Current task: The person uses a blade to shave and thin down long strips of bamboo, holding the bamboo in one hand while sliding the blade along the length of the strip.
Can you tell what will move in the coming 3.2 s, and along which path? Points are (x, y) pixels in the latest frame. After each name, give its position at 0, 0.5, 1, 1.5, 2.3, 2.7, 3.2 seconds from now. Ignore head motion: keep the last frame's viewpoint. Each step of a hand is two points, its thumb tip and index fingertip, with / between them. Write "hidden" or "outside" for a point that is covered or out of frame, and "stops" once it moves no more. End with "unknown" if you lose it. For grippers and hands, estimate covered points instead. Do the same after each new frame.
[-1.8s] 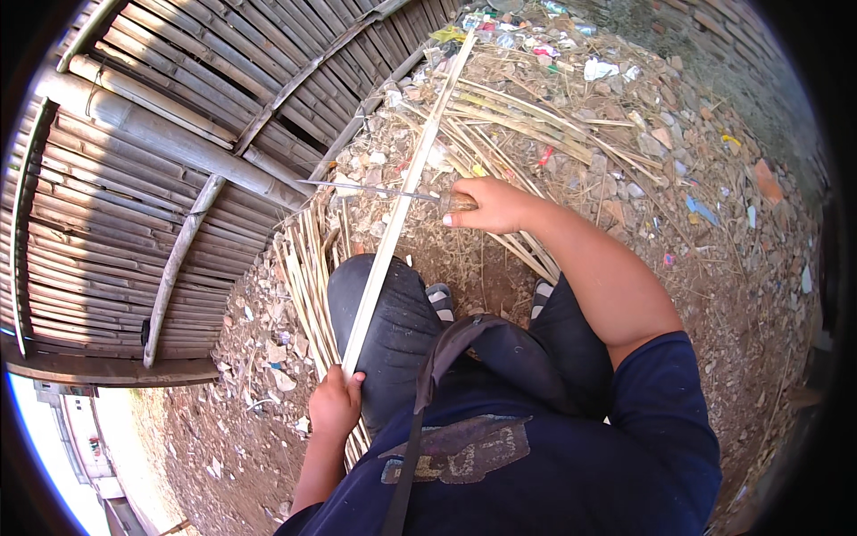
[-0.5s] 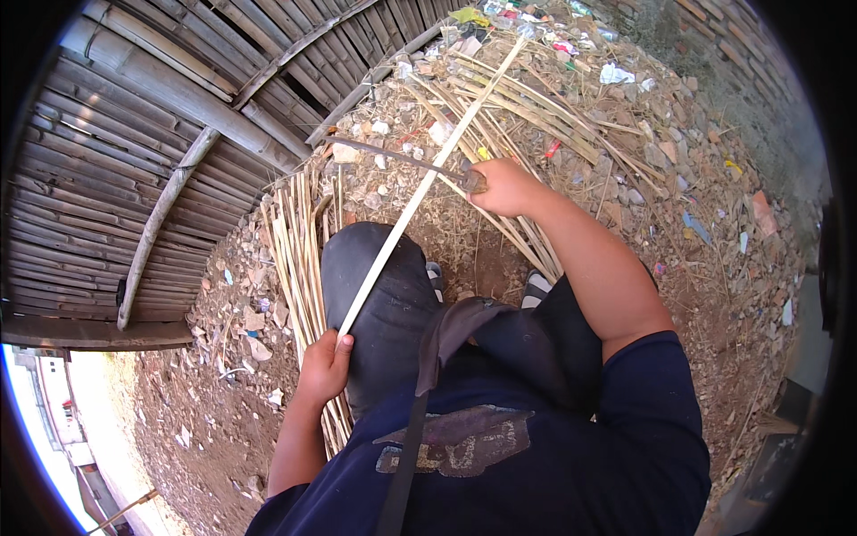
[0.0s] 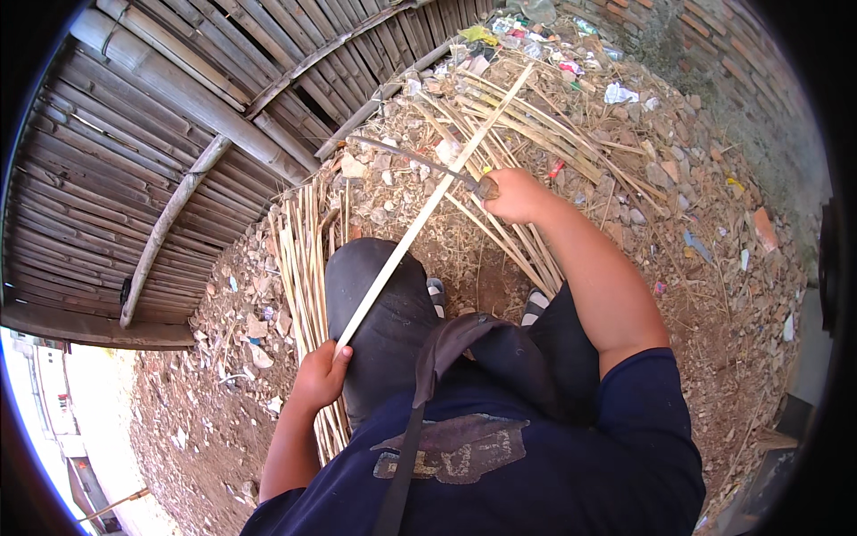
machete with wooden handle: (435, 166) (409, 205) (411, 233) (429, 201) (467, 161) (447, 164) (436, 178)
right hand: (487, 208)/(488, 199) (478, 218)/(481, 211) (476, 229)/(477, 215) (496, 222)/(485, 208) (495, 206)/(496, 192) (501, 211)/(497, 200) (495, 211)/(499, 199)

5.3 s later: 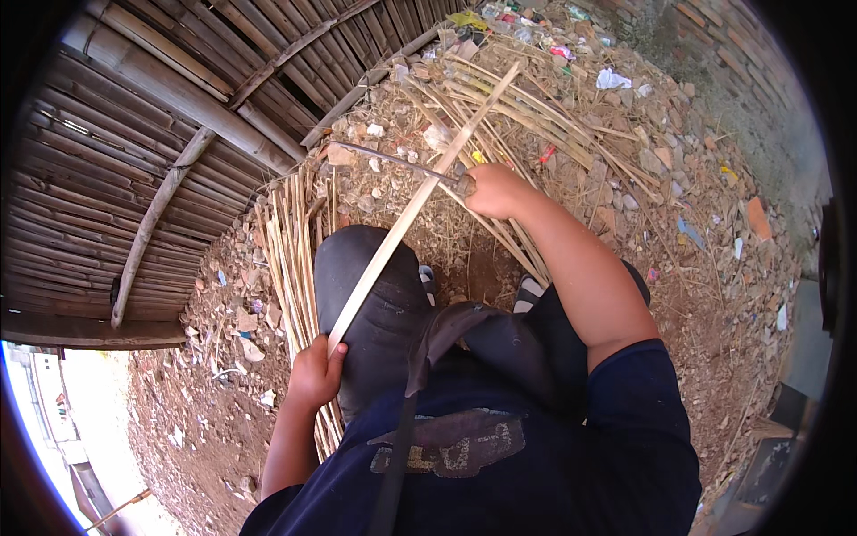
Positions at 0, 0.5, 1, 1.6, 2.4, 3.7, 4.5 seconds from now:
long pale bamboo strip: (418, 201) (416, 188) (409, 181) (415, 187) (421, 186) (417, 187) (415, 190)
machete with wooden handle: (418, 167) (418, 170) (398, 210) (432, 157) (485, 122) (415, 182) (403, 188)
right hand: (472, 208)/(469, 200) (475, 209)/(474, 198) (466, 212)/(463, 197) (480, 197)/(473, 188) (502, 165)/(505, 148) (477, 211)/(478, 193) (462, 218)/(463, 202)

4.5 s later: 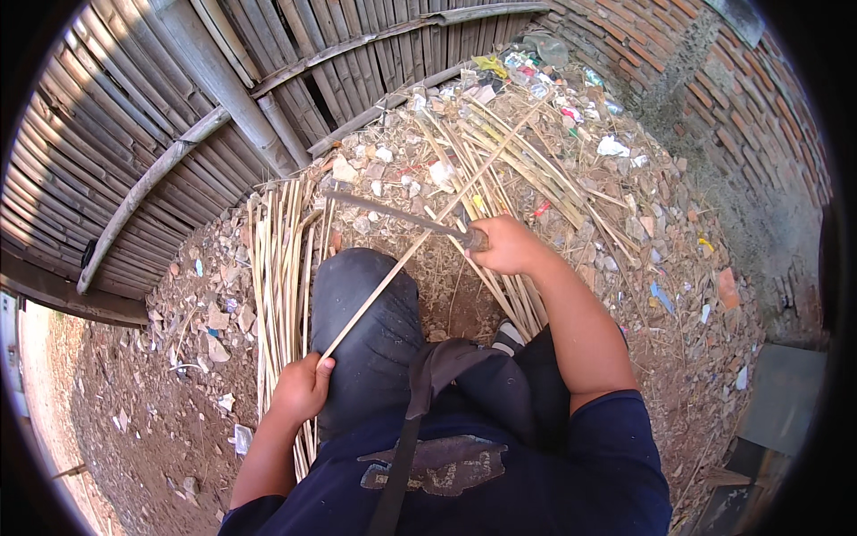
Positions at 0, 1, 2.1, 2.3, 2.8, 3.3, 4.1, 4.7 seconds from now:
long pale bamboo strip: (433, 226) (429, 219) (430, 216) (432, 217) (442, 244) (431, 237) stops
machete with wooden handle: (422, 222) (407, 233) (435, 209) (434, 208) (435, 244) (496, 191) (464, 199) (466, 196)
left hand: (332, 363)/(318, 378) (326, 361)/(312, 376) (323, 357)/(311, 380) (319, 358)/(309, 378) (302, 386)/(292, 409) (301, 389)/(292, 405) (310, 386)/(299, 397) (309, 383)/(296, 395)
right hand: (472, 262)/(474, 248) (473, 253)/(470, 239) (482, 249)/(485, 235) (487, 239)/(490, 223) (494, 258)/(497, 243) (511, 230)/(513, 219) (516, 244)/(516, 234) (512, 235)/(513, 228)

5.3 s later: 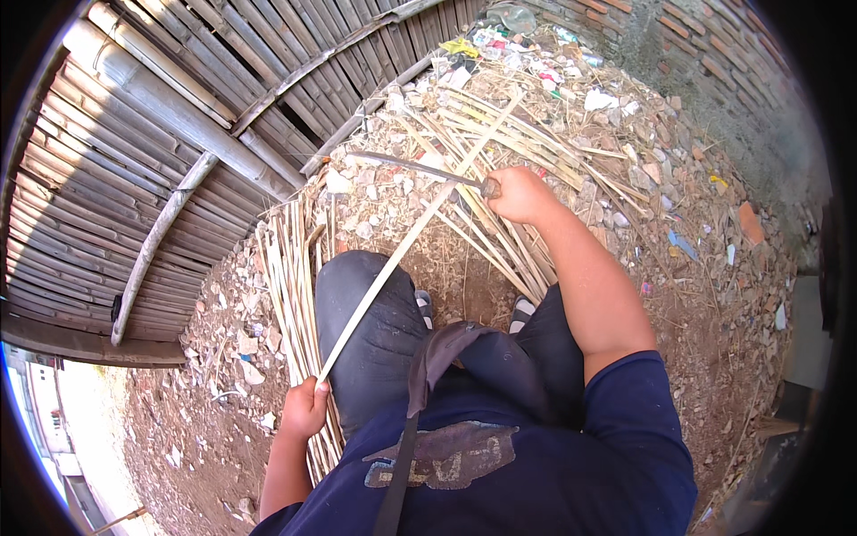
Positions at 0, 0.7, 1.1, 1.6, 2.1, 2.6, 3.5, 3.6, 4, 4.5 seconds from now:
long pale bamboo strip: (416, 229) (417, 226) (418, 224) (405, 240) (377, 221) (401, 253) (400, 237) (399, 234) (400, 226) (397, 235)
machete with wooden handle: (439, 173) (466, 156) (424, 218) (485, 155) (547, 112) (464, 159) (540, 101) (542, 97) (531, 109) (521, 122)
left hand: (324, 386)/(318, 400) (321, 385)/(313, 399) (321, 388)/(311, 399) (301, 409)/(292, 415) (289, 415)/(281, 422) (301, 423)/(290, 427) (291, 416)/(283, 420) (290, 413)/(280, 417) (291, 411)/(280, 414) (286, 405)/(276, 406)
right hand: (494, 207)/(489, 199) (496, 192)/(493, 182) (489, 208)/(479, 194) (501, 190)/(503, 182) (543, 163)/(551, 160) (510, 192)/(508, 178) (525, 147)/(537, 152) (525, 145)/(538, 150) (519, 143)/(535, 154) (523, 152)/(525, 164)

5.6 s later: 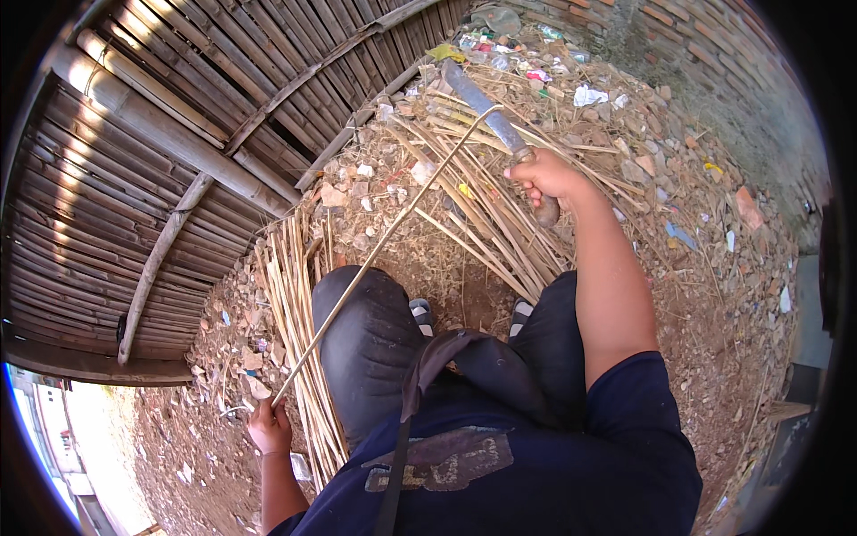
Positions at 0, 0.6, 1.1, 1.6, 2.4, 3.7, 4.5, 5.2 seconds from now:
long pale bamboo strip: (386, 239) (376, 257) (420, 154) (441, 101) (450, 92) (398, 96) (392, 78) (387, 127)
machete with wooden handle: (502, 130) (498, 152) (580, 49) outside outside (439, 34) outside outside
left hand: (278, 403)/(274, 403) (267, 411)/(268, 410) (298, 296)/(292, 294) (323, 277)/(317, 266) (321, 345)/(326, 345) (335, 371)/(341, 373) (249, 301)/(254, 291) (282, 344)/(288, 338)
right hand: (510, 175)/(526, 177) (508, 191)/(524, 191) (580, 81)/(590, 87) (574, 51)/(581, 13) (607, 47)/(613, 18) (532, 82)/(526, 46) (589, 14)/outside (505, 26)/outside

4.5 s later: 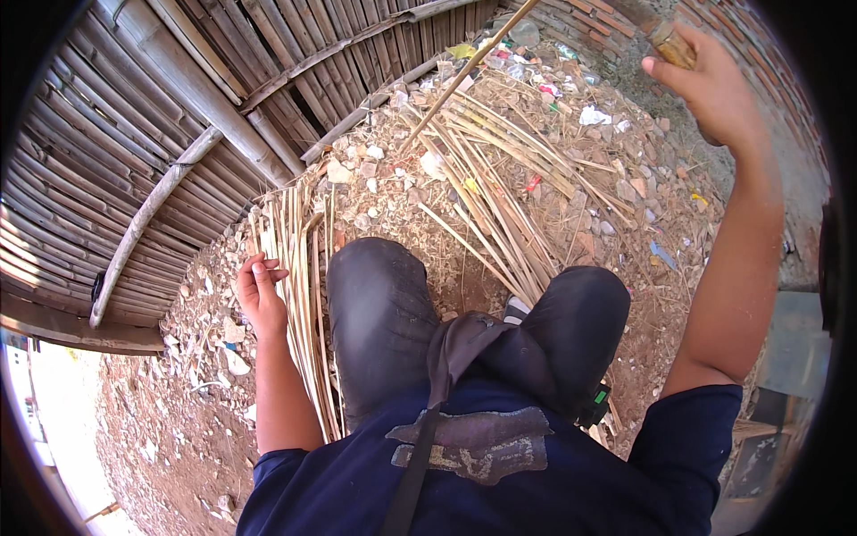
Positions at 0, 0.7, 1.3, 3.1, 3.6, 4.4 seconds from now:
long pale bamboo strip: (469, 67) (470, 108) (602, 109) (455, 118) (439, 121) (449, 119)
machete with wooden handle: (656, 29) (595, 36) (772, 92) (525, 48) (480, 57) (493, 88)
left hand: (257, 265)/(262, 256) (278, 316)/(283, 312) (293, 329)/(298, 329) (302, 358)/(308, 359) (294, 344)/(301, 344) outside
right hand: (648, 64)/(653, 43) (600, 60)/(602, 37) (768, 99)/(771, 83) (539, 60)/(541, 42) (528, 101)/(536, 71) (542, 131)/(564, 113)

